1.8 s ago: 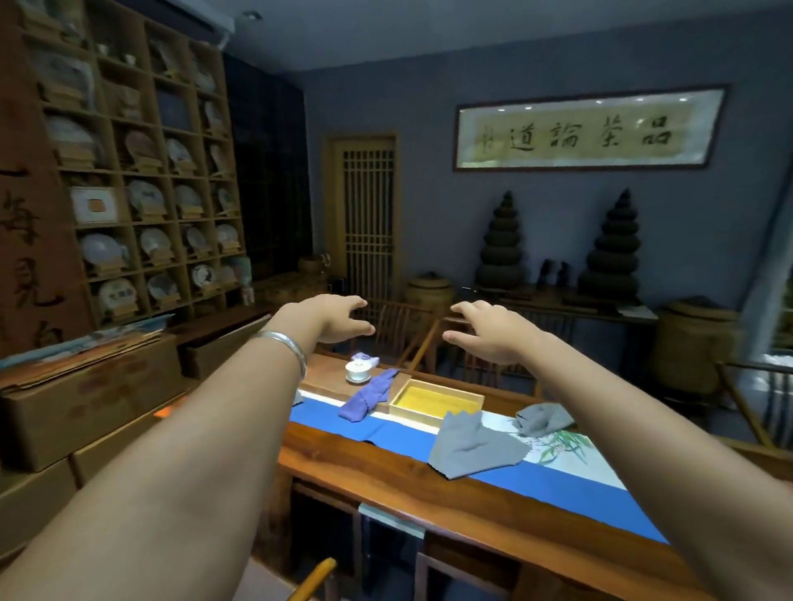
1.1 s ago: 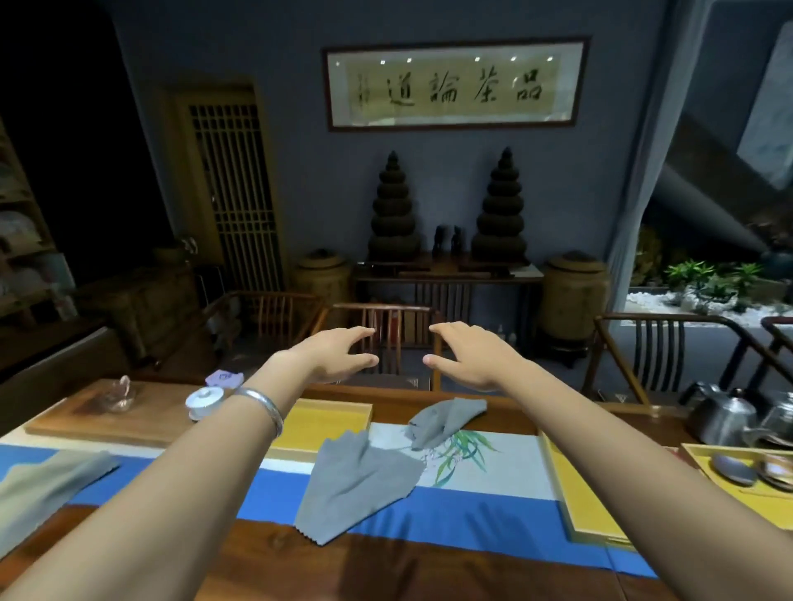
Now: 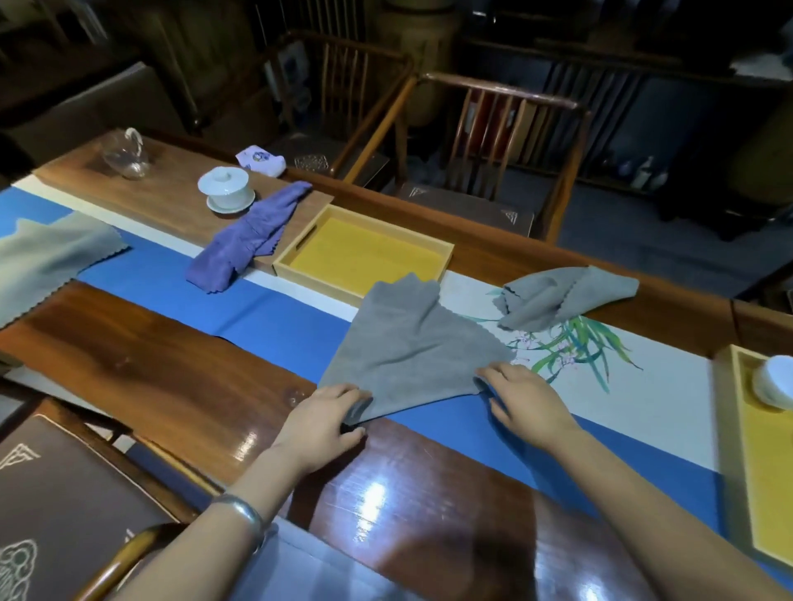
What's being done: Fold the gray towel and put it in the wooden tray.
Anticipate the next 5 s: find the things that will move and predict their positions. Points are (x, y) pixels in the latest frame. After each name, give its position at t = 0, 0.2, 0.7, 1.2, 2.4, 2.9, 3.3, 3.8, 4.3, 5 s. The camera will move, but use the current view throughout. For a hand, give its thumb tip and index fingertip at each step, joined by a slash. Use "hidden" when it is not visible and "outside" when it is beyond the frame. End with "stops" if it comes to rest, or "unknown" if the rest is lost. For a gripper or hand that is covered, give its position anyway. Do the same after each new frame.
gray towel: (409, 352) (409, 349) (420, 386) (438, 444) (450, 470) (465, 507) (462, 502) (456, 468) (457, 474) (455, 482)
left hand: (363, 426)/(369, 392) (354, 417)/(360, 401) (372, 457)/(370, 432) (432, 529)/(434, 505) (407, 581)/(409, 553) (322, 565)/(331, 562) (334, 548)/(326, 562) (371, 399)/(379, 410) (355, 453)/(350, 438) (369, 527)/(368, 520)
right hand: (491, 394)/(478, 366) (486, 386)/(477, 374) (489, 440)/(496, 444) (494, 546)/(492, 521) (548, 592)/(561, 592) outside outside (555, 455)/(562, 464) (562, 492)/(573, 482) (561, 552)/(562, 543)

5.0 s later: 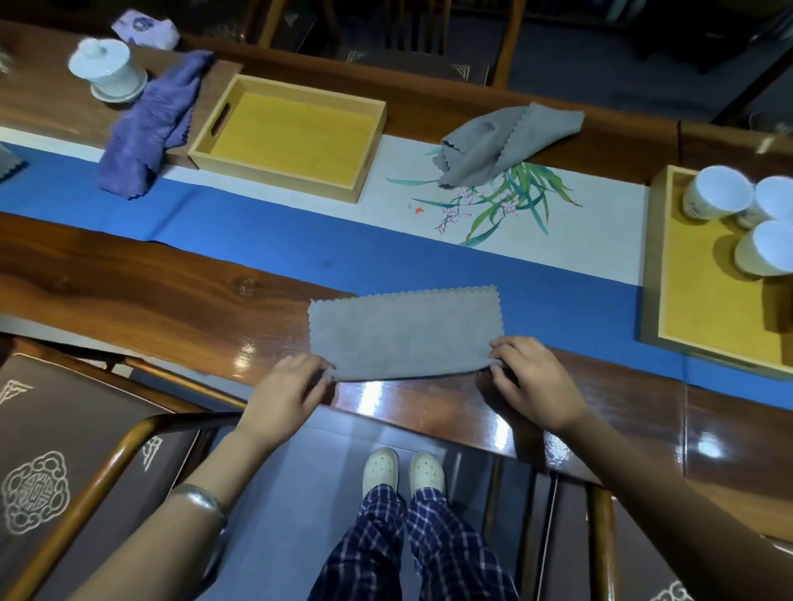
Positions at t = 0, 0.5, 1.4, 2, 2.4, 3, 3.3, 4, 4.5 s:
gray towel: (406, 333) (405, 394) (404, 379) (403, 383) (421, 378) (464, 375) (457, 373) (447, 378) (408, 252)
left hand: (328, 377)/(328, 373) (314, 422)/(308, 408) (316, 376)/(291, 395) (312, 399)/(303, 417) (369, 370)/(353, 372) (479, 383)/(477, 377) (470, 385)/(476, 378) (416, 386)/(394, 377) (365, 257)/(360, 248)
right hand: (497, 368)/(498, 361) (500, 425)/(497, 415) (491, 359)/(498, 349) (502, 387)/(514, 373) (499, 392)/(509, 387) (530, 396)/(514, 393) (510, 382)/(512, 392) (487, 372)/(498, 391) (435, 265)/(437, 269)

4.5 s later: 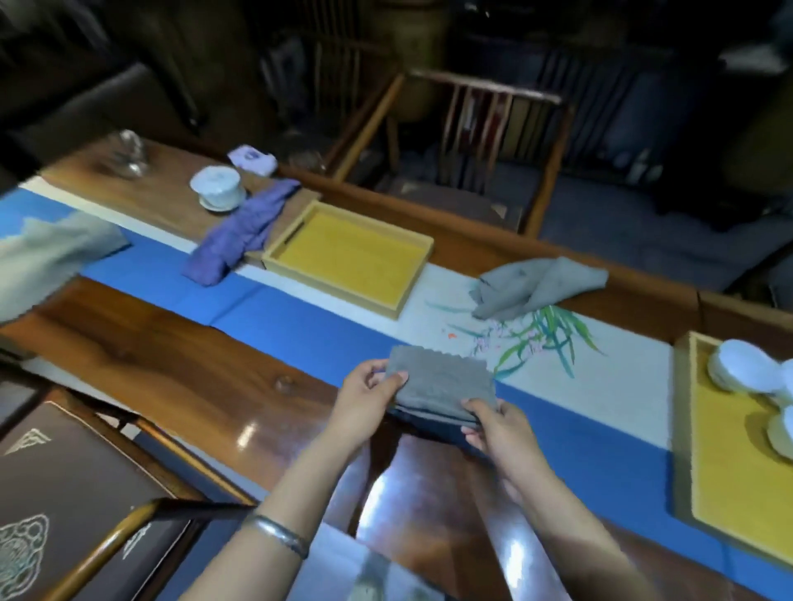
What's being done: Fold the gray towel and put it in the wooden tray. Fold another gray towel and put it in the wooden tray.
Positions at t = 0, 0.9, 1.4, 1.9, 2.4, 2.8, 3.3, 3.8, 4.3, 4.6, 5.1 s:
gray towel: (440, 383) (392, 235) (395, 244) stops
gray towel: (533, 286) (533, 286) (533, 286) (533, 286) (541, 285) (535, 287) (523, 369) (515, 548) (526, 563) (537, 557) (536, 539)
left hand: (400, 381)/(398, 373) (366, 232)/(360, 227) (368, 236)/(362, 233) (450, 272)/(449, 271) (510, 298)/(506, 292) (496, 294)/(488, 295) (493, 431)/(488, 378) (390, 576)/(408, 562) (400, 550)/(399, 567) (442, 499)/(437, 510) (478, 449)/(468, 458)
right hand: (463, 398)/(465, 402) (406, 241)/(418, 253) (419, 247)/(425, 263) (527, 283)/(531, 290) (554, 295)/(552, 269) (547, 307)/(550, 300) (526, 458)/(536, 435) outside outside outside outside

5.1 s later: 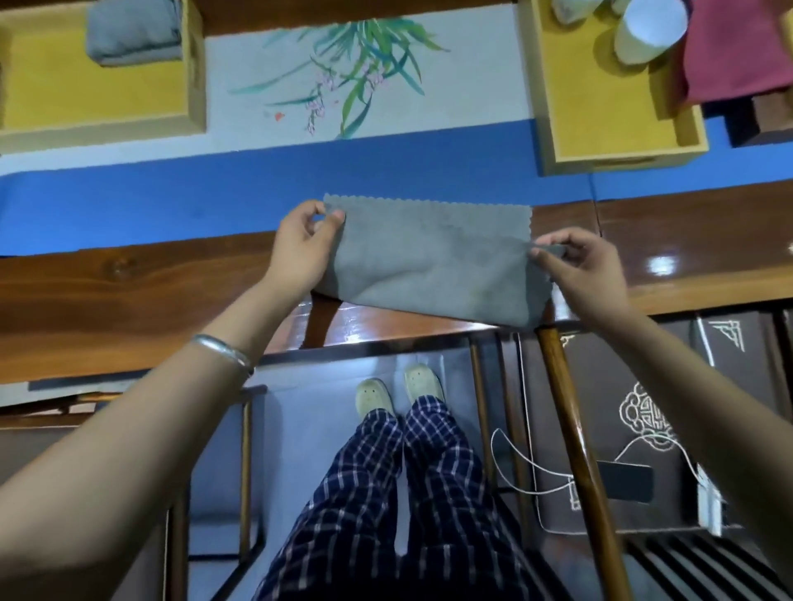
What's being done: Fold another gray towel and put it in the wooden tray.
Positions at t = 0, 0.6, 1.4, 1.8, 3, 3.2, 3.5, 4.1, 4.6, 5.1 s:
gray towel: (431, 260) (423, 247) (421, 260) (416, 262) (399, 293) (400, 289) (406, 275) (407, 273) (405, 285) (399, 289)
left hand: (340, 210)/(335, 224) (322, 190)/(319, 205) (323, 286)/(312, 288) (313, 302)/(309, 317) (296, 335)/(289, 323) (297, 319)/(288, 306) (304, 282)/(298, 274) (306, 262)/(284, 274) (317, 292)/(307, 304) (305, 297)/(296, 300)
right hand: (533, 249)/(538, 247) (513, 203)/(521, 202) (512, 292)/(530, 298) (512, 279)/(520, 300) (501, 333)/(504, 312) (511, 318)/(508, 301) (507, 256)/(513, 271) (501, 251)/(521, 261) (487, 273)/(501, 287) (488, 278)/(497, 283)

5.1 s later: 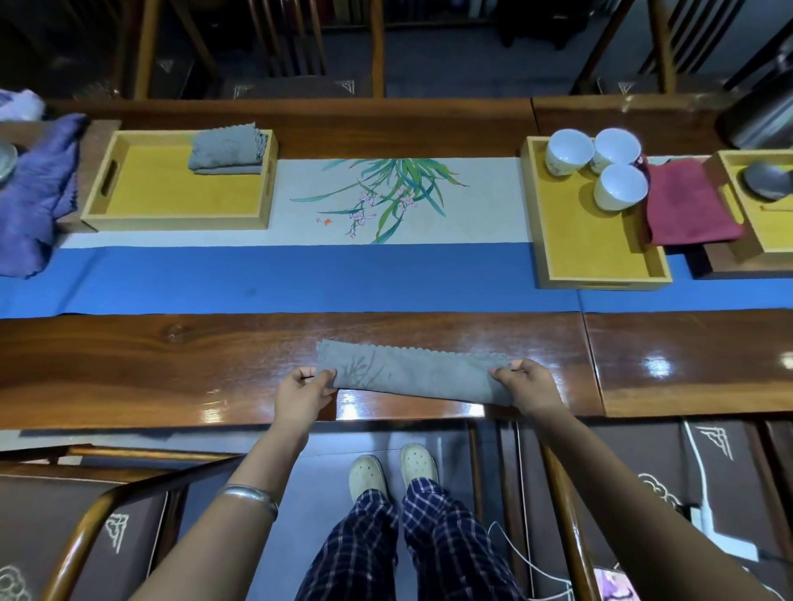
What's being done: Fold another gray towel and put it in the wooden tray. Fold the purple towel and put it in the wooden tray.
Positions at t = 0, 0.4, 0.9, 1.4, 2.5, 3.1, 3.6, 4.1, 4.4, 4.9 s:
gray towel: (415, 373) (424, 369) (485, 368) (468, 372) (202, 178) (202, 177) (187, 186) (167, 191) stops
left hand: (332, 372)/(325, 375) (350, 351)/(343, 349) (478, 359)/(462, 353) (473, 393)/(488, 383) (177, 191)/(173, 207) (177, 179)/(175, 193) (153, 207)/(149, 203) outside outside outside
right hand: (492, 370)/(500, 375) (493, 369)/(502, 377) (494, 370)/(505, 377) (487, 377)/(494, 374) (250, 185)/(259, 194) (243, 172)/(257, 162) (236, 185)/(242, 174) (68, 416)/(60, 399) outside outside

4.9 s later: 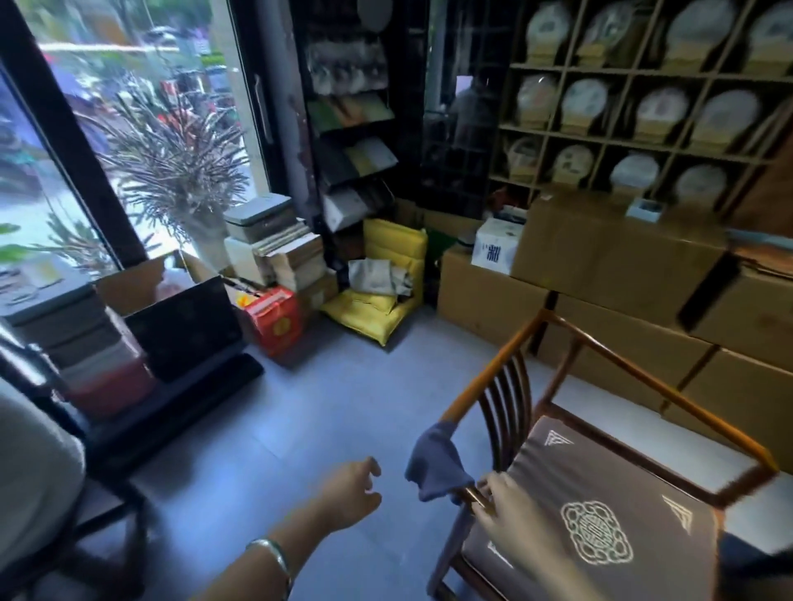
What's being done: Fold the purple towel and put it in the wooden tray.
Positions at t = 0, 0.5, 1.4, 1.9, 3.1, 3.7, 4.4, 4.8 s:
purple towel with embroidered flowers: (437, 462) (437, 462) (452, 443) (507, 454) hidden hidden hidden hidden
left hand: (376, 491)/(377, 469) (402, 434)/(405, 425) (446, 423)/(438, 421) (490, 437)/(481, 430) unknown
right hand: (474, 503)/(473, 491) (458, 426)/(454, 416) (480, 417)/(484, 412) (568, 448)/(562, 441) unknown

